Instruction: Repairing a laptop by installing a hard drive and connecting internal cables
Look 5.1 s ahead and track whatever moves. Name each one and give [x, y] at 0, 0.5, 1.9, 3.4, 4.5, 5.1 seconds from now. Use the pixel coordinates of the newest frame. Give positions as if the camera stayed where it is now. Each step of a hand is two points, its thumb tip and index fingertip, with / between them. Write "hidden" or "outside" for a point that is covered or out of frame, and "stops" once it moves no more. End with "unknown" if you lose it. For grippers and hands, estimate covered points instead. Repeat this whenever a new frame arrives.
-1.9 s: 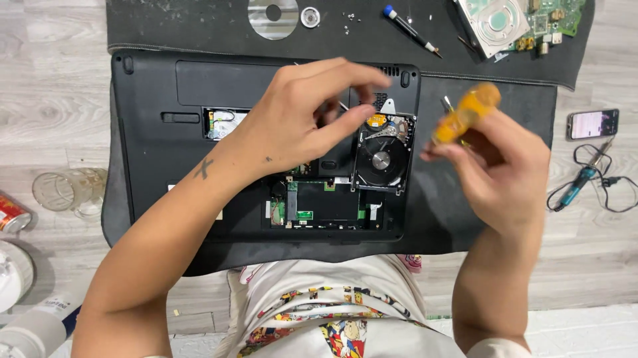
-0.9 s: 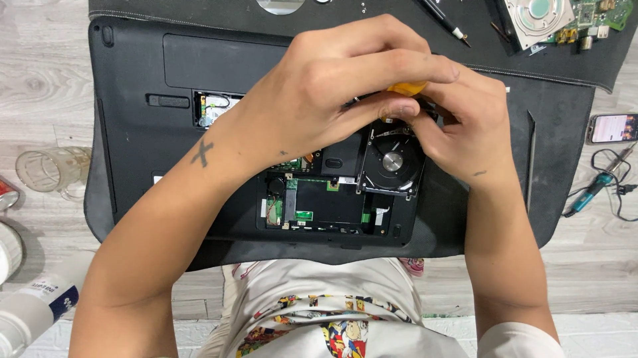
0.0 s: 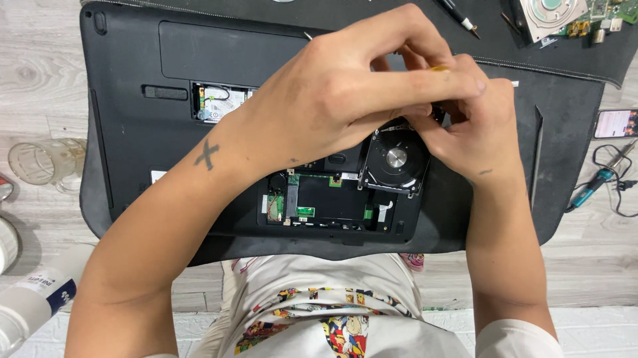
yellow-handled screwdriver: [437, 72] [436, 100] [417, 107] [439, 101] [432, 112] [441, 109]
left hand: [421, 101]/[469, 89] [435, 109]/[468, 87] [440, 115]/[452, 101] [364, 153]/[359, 106] [377, 183]/[360, 114] [377, 177]/[361, 118]
right hand: [408, 103]/[422, 75] [419, 100]/[430, 87] [420, 108]/[427, 95] [410, 98]/[445, 75] [406, 111]/[433, 83] [397, 113]/[447, 86]

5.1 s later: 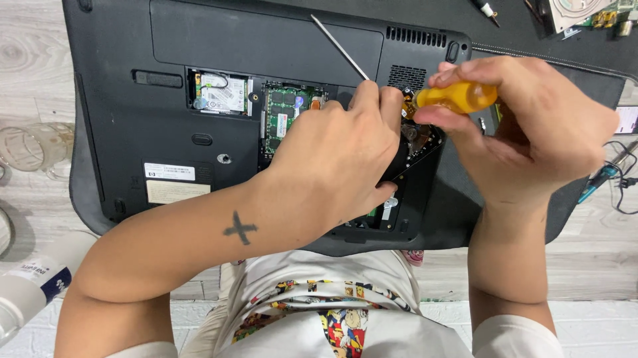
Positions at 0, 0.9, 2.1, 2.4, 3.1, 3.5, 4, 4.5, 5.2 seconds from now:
yellow-handled screwdriver: [455, 97] [463, 90] outside outside outside outside outside [488, 110] [477, 116]
opened laptop hard drive: [409, 142] [411, 139] [378, 128] [378, 128] [401, 138] [405, 139] [412, 134] [396, 131] [396, 127]
left hand: [381, 170]/[366, 106] [381, 168]/[373, 104] outside outside [406, 103]/[415, 97] [421, 118]/[418, 107] [424, 112]/[430, 97] [386, 160]/[417, 97] [385, 163]/[414, 106]
right hand: [405, 101]/[462, 72] [442, 81]/[473, 57] outside outside outside outside outside [459, 115]/[497, 79] [453, 117]/[490, 93]

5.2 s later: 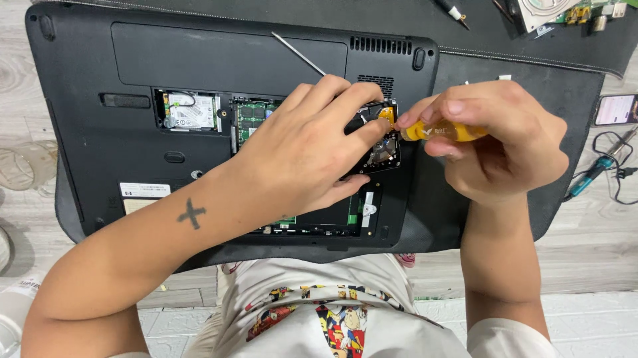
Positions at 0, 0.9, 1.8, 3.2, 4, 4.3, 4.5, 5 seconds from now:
yellow-handled screwdriver: [442, 130] [428, 144] [436, 123] [435, 134] [436, 140] [435, 141] [439, 136] [441, 135]
right hand: [420, 130]/[452, 108] [409, 137]/[433, 133] [428, 114]/[447, 88] [422, 117]/[441, 119] [438, 118]/[445, 118] [440, 139]/[441, 100] [428, 122]/[447, 110] [426, 123]/[447, 121]

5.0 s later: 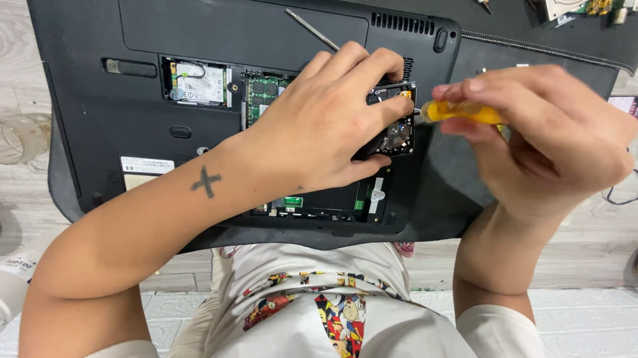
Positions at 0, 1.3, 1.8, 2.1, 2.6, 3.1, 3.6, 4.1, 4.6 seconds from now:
yellow-handled screwdriver: [461, 112] [445, 128] [454, 124] [447, 124] [451, 127] [455, 123] [451, 123] [447, 122] [455, 126]
opened laptop hard drive: [387, 122] [401, 130] [402, 130] [405, 132] [407, 132] [410, 131] [414, 129] stops
left hand: [380, 154]/[401, 105] [385, 157]/[411, 94] [386, 157]/[411, 98] [388, 158]/[415, 99] [391, 158]/[420, 94] [397, 158]/[423, 94] [401, 156]/[425, 93] [405, 160]/[425, 96] [402, 158]/[428, 89]
right hand: [444, 101]/[469, 96] [452, 121]/[462, 133] [474, 139]/[479, 113] [480, 127]/[459, 130] [500, 136]/[489, 128] [505, 132]/[497, 116] [516, 124]/[524, 148] [510, 102]/[509, 108] [491, 141]/[515, 153]

